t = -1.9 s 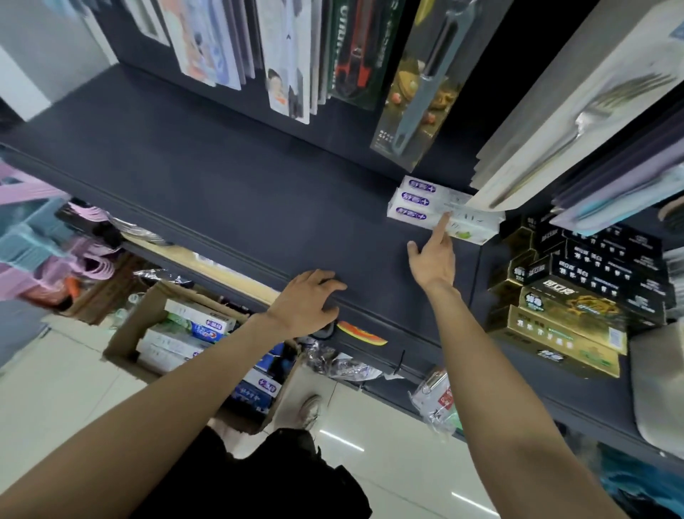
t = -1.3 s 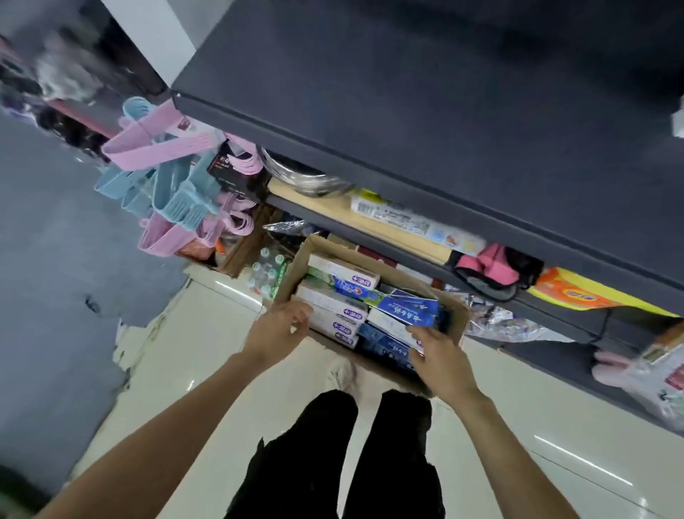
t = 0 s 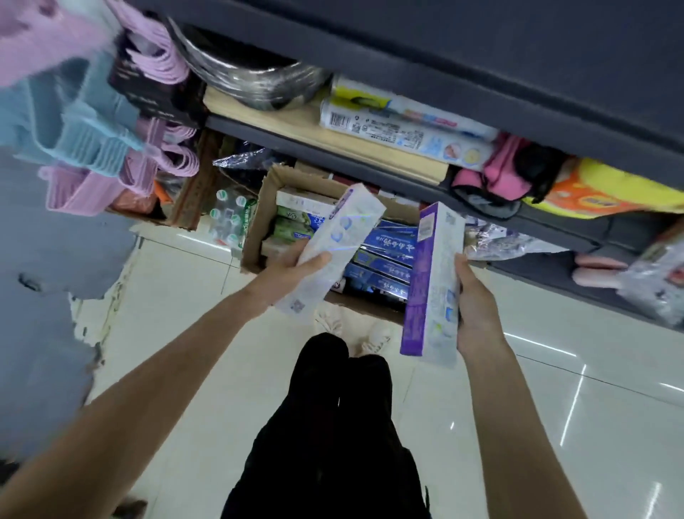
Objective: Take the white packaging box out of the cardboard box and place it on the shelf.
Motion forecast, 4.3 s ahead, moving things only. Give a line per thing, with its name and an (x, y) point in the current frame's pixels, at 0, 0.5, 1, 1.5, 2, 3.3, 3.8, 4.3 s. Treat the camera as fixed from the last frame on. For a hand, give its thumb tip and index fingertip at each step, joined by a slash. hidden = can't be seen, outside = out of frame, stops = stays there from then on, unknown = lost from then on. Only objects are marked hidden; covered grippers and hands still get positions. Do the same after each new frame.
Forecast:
white toothpaste box: (434, 282) (455, 292) (547, 283) outside outside outside stops
white toothpaste box: (331, 250) (394, 252) (473, 198) (605, 175) outside outside outside outside
left hand: (327, 251)/(333, 242) (407, 281)/(407, 242) (490, 233)/(514, 194) (654, 199)/(671, 167) outside outside outside (246, 282)/(238, 263)
right hand: (451, 255)/(431, 262) (483, 298)/(501, 255) (645, 297)/(568, 244) outside outside outside outside (366, 249)/(359, 234)

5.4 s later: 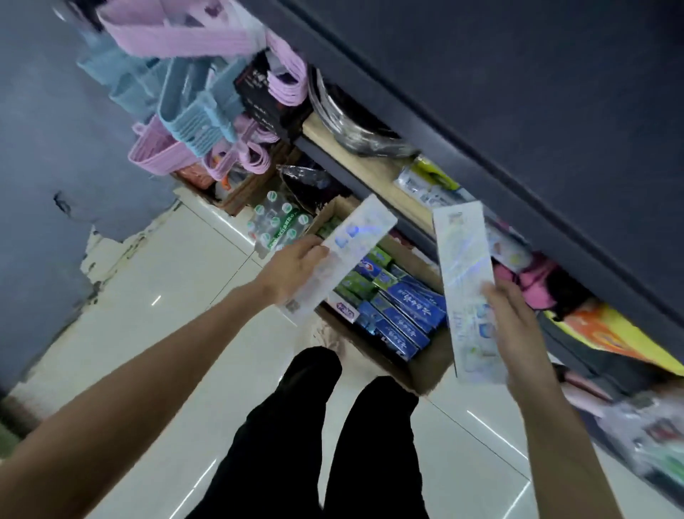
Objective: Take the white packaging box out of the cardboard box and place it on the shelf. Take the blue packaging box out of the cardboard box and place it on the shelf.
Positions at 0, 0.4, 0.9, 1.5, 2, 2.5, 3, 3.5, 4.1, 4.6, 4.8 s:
white toothpaste box: (469, 291) (572, 337) outside outside outside stops
white toothpaste box: (337, 258) (451, 285) outside outside outside outside outside stops
white toothpaste box: (338, 304) (338, 304) (338, 304) (338, 304) (338, 304) (338, 304) (338, 304) (331, 297) (345, 288) (543, 366) outside
blue toothpaste box: (417, 303) (417, 303) (417, 303) (417, 303) (417, 303) (417, 303) (417, 303) (409, 295) (433, 328) (597, 486) outside
left hand: (321, 249)/(323, 251) (486, 300)/(465, 261) outside/(676, 292) outside outside outside (374, 343)/(383, 335) (323, 291)/(344, 271) (344, 290)/(360, 269) (582, 357)/(566, 375) outside
right hand: (481, 282)/(478, 280) (620, 336)/(569, 311) outside outside outside outside (508, 351)/(495, 339) (400, 309)/(408, 280) (420, 326)/(440, 315) (606, 462)/(588, 459) outside

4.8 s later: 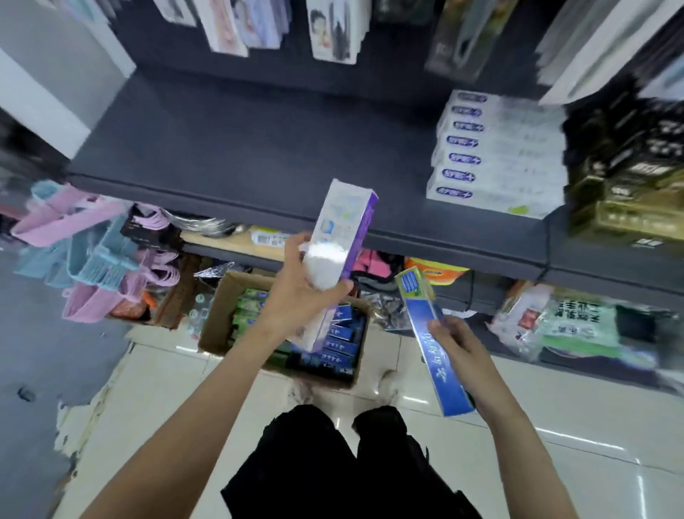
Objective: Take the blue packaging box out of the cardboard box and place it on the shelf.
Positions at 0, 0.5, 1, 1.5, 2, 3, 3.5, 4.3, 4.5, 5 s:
white toothpaste box: (332, 262) (448, 222) (431, 232) (490, 207) (502, 210) stops
blue toothpaste box: (434, 341) (562, 281) (563, 271) (606, 267) (580, 271) (285, 246) (352, 128) (356, 109) stops
left hand: (355, 283)/(318, 238) (448, 239)/(463, 196) (443, 220)/(444, 212) (505, 200)/(496, 192) (515, 244)/(513, 228) (272, 266)/(284, 217) (301, 211)/(295, 188) (241, 326)/(242, 314) (257, 337)/(255, 323) (309, 337)/(313, 320)
right hand: (427, 322)/(426, 330) (555, 266)/(543, 268) (559, 254)/(548, 261) (601, 250)/(600, 255) (582, 264)/(578, 258) (311, 249)/(285, 204) (390, 143)/(364, 121) (318, 303)/(310, 302) (314, 319)/(312, 308) (325, 322)/(324, 300)

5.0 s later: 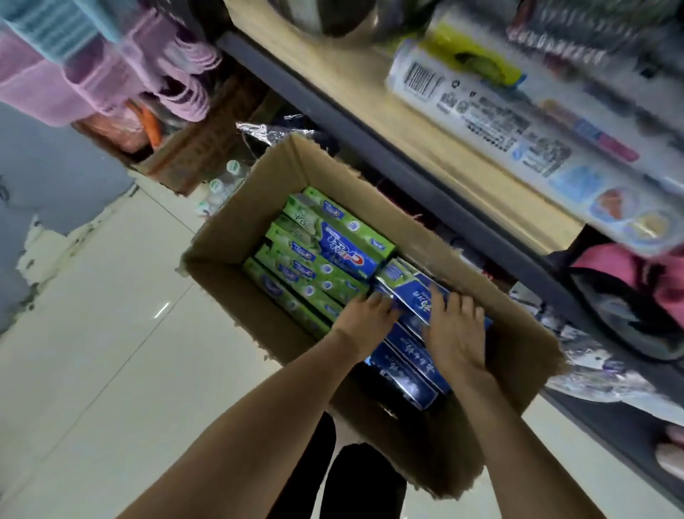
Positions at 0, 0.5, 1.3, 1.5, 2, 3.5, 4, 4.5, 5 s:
blue toothpaste box: (427, 300) (510, 413) hidden hidden hidden hidden hidden hidden hidden
left hand: (379, 325)/(398, 298) (393, 337)/(372, 321) unknown
right hand: (420, 316)/(435, 276) (503, 427)/(526, 394) unknown

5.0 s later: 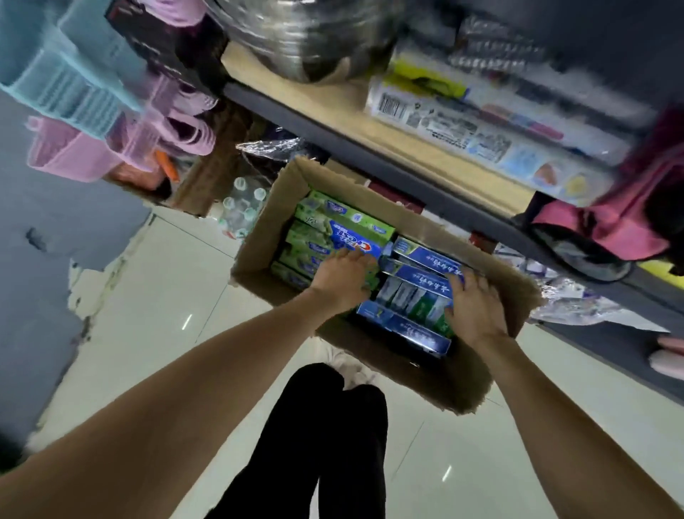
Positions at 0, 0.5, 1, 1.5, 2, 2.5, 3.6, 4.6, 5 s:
blue toothpaste box: (429, 258) (437, 276) (379, 240) hidden hidden outside outside stops
blue toothpaste box: (418, 278) (427, 293) (406, 259) hidden hidden hidden outside hidden hidden
blue toothpaste box: (404, 329) (404, 329) (404, 329) (404, 329) (404, 329) (404, 329) (404, 329) (391, 319) (400, 305)
left hand: (369, 284)/(374, 256) (409, 290)/(434, 252) (405, 300)/(376, 259) unknown
right hand: (446, 307)/(452, 270) (430, 308)/(456, 276) (421, 333)/(461, 279) unknown

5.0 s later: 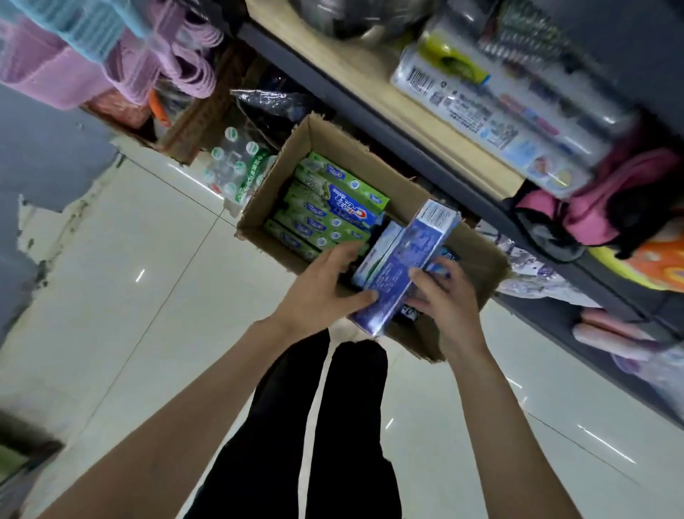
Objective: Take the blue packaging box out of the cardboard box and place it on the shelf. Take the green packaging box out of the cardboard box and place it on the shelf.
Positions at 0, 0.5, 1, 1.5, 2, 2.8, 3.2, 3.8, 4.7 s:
blue toothpaste box: (406, 268) (407, 244) (527, 269) outside outside stops
green and blue Crest toothpaste box: (340, 198) (340, 198) (340, 198) (340, 198) (340, 198) (345, 206) (354, 207) (499, 294) hidden
green toothpaste box: (326, 217) (326, 217) (326, 217) (326, 217) (326, 217) (327, 221) (333, 230) (236, 206) hidden
left hand: (375, 292)/(366, 246) (382, 252)/(405, 258) (530, 259)/(502, 247) outside (335, 189)/(340, 166) (312, 206)/(326, 183) (322, 213)/(330, 198) (201, 203)/(274, 224) unknown
right hand: (409, 268)/(424, 258) (486, 253)/(487, 241) (549, 300)/(599, 215) outside (439, 247)/(428, 231) (346, 226)/(355, 190) (366, 234)/(379, 212) (525, 319)/(457, 311) unknown

